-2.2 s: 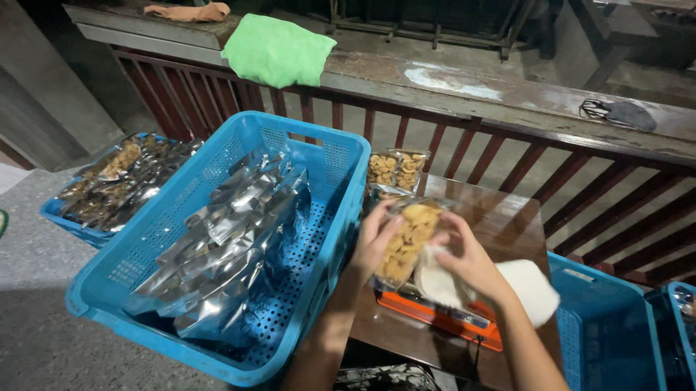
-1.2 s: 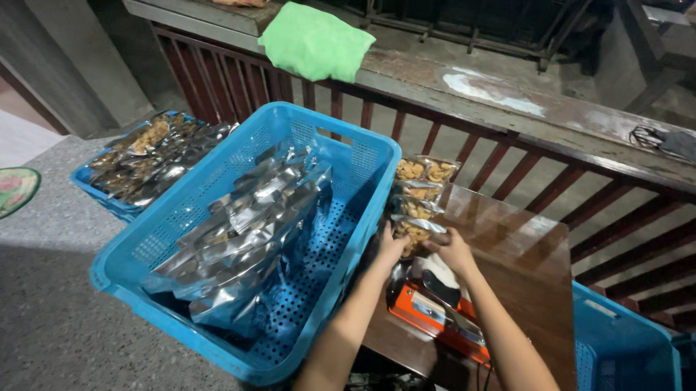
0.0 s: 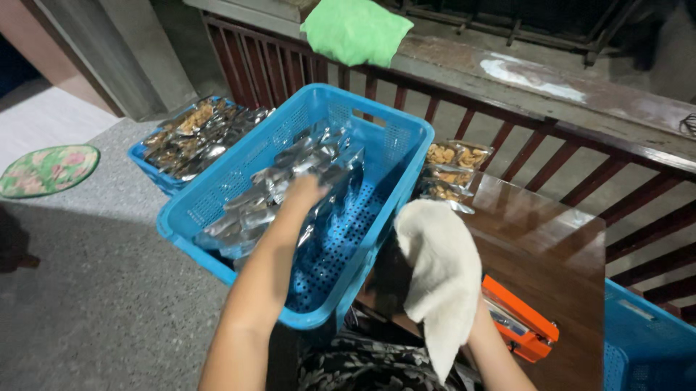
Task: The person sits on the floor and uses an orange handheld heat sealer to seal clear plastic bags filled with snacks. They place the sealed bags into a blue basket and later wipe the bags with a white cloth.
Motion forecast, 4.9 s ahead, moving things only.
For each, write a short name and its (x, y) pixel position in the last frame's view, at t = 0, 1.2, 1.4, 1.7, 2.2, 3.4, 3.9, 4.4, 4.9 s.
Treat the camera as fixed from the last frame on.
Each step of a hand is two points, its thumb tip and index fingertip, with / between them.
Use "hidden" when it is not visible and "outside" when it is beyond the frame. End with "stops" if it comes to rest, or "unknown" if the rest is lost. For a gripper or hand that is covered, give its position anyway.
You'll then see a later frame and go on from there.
clear-front foil snack pouch: (329, 195) (428, 285) (417, 294) (417, 304) (431, 326) (439, 335) (444, 333) (444, 322) (437, 330)
white cloth: (442, 277) (462, 313) (454, 312) (480, 300) (500, 287) (484, 297) (476, 284) (518, 273) (468, 301)
left hand: (329, 190)/(320, 175) (444, 262)/(423, 249) (421, 248)/(415, 252) (422, 251)/(424, 253) (448, 257)/(441, 257) (444, 266)/(454, 262) (445, 262)/(448, 264) (442, 258)/(444, 259) (435, 259)/(442, 260)
right hand: (441, 233)/(415, 239) (460, 283)/(459, 277) (460, 277)/(460, 276) (481, 274)/(484, 255) (484, 300)/(487, 275) (481, 297)/(476, 266) (464, 300)/(460, 269) (505, 269)/(508, 245) (465, 279)/(455, 259)

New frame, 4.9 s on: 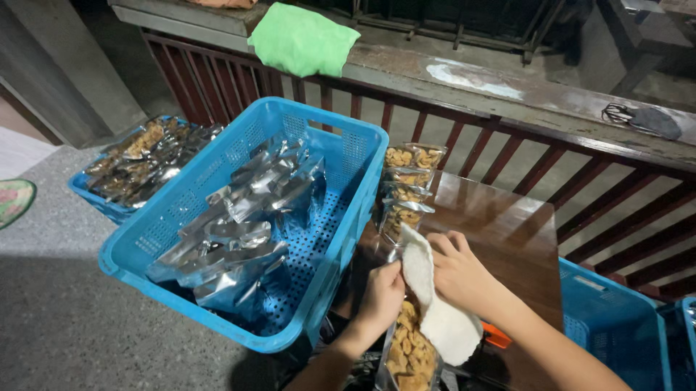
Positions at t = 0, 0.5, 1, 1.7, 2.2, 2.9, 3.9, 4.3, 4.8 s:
clear-front foil snack pouch: (411, 339) (413, 318) (420, 286) (383, 254) (371, 232) (415, 233) (386, 231) (396, 237) (424, 228)
white cloth: (437, 304) (474, 278) (438, 333) (416, 248) (401, 303) (430, 317) (408, 301) (468, 321) (448, 279)
left hand: (400, 267)/(408, 267) (394, 249)/(400, 253) (394, 222)/(383, 210) (399, 288)/(381, 247) (347, 239)/(346, 213) (402, 247)/(380, 215) (364, 221)/(367, 206) (392, 223)/(390, 213) (405, 228)/(412, 213)
right hand: (431, 282)/(419, 264) (458, 276)/(458, 256) (444, 274)/(423, 257) (391, 251)/(387, 225) (379, 288)/(399, 253) (437, 272)/(426, 262) (374, 298)/(380, 263) (477, 324)/(470, 304) (420, 243)/(434, 219)

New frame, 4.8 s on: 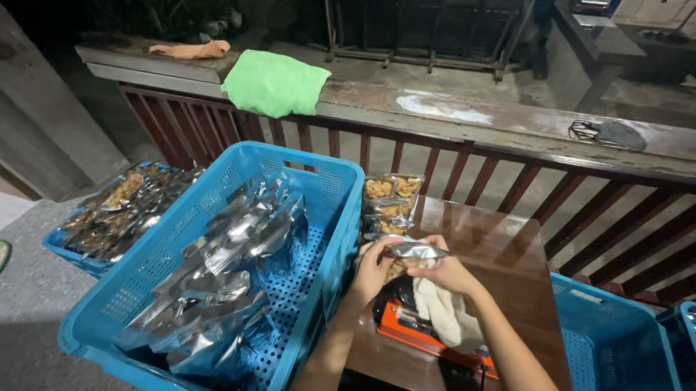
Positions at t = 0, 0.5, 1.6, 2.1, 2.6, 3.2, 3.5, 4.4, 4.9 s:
clear-front foil snack pouch: (409, 258) (391, 262) (380, 321) stops
clear-front foil snack pouch: hidden hidden hidden (280, 225) (281, 239) (331, 199) (404, 348) (394, 390) outside
white cloth: (446, 311) (446, 311) (398, 298) (467, 300) (456, 311) (423, 308) (453, 322) (478, 326) (474, 338)
left hand: (392, 257)/(397, 241) (380, 245)/(368, 230) (450, 300)/(453, 282) (283, 190)/(281, 190) (280, 231)/(265, 232) (345, 220)/(349, 216) (462, 319)/(458, 302) (400, 313)/(398, 313) (418, 330)/(404, 312)
right hand: (408, 271)/(422, 244) (399, 264)/(407, 250) (432, 310)/(432, 294) (425, 285)/(422, 266) (436, 321)/(434, 300) (397, 320)/(399, 286) (425, 317)/(436, 288) (459, 339)/(465, 308) (451, 361)/(449, 323)

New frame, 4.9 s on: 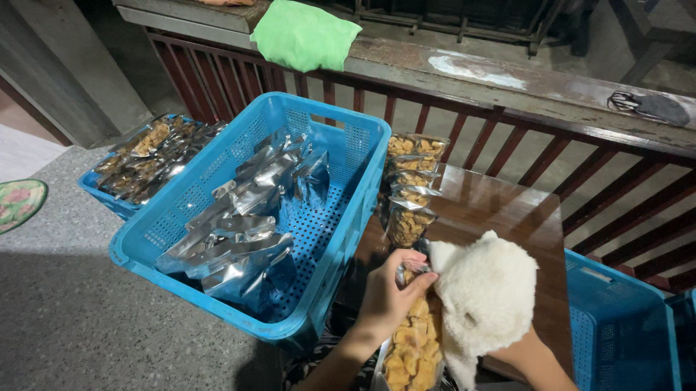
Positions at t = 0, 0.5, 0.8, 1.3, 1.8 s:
white cloth: (484, 295) (474, 295) (468, 284) stops
left hand: (434, 276)/(421, 260) (429, 285)/(431, 266) (424, 273)/(432, 266) stops
right hand: (461, 312)/(461, 280) (452, 300)/(455, 262) (456, 306)/(452, 264) (452, 308)/(442, 276) (452, 303)/(446, 274)

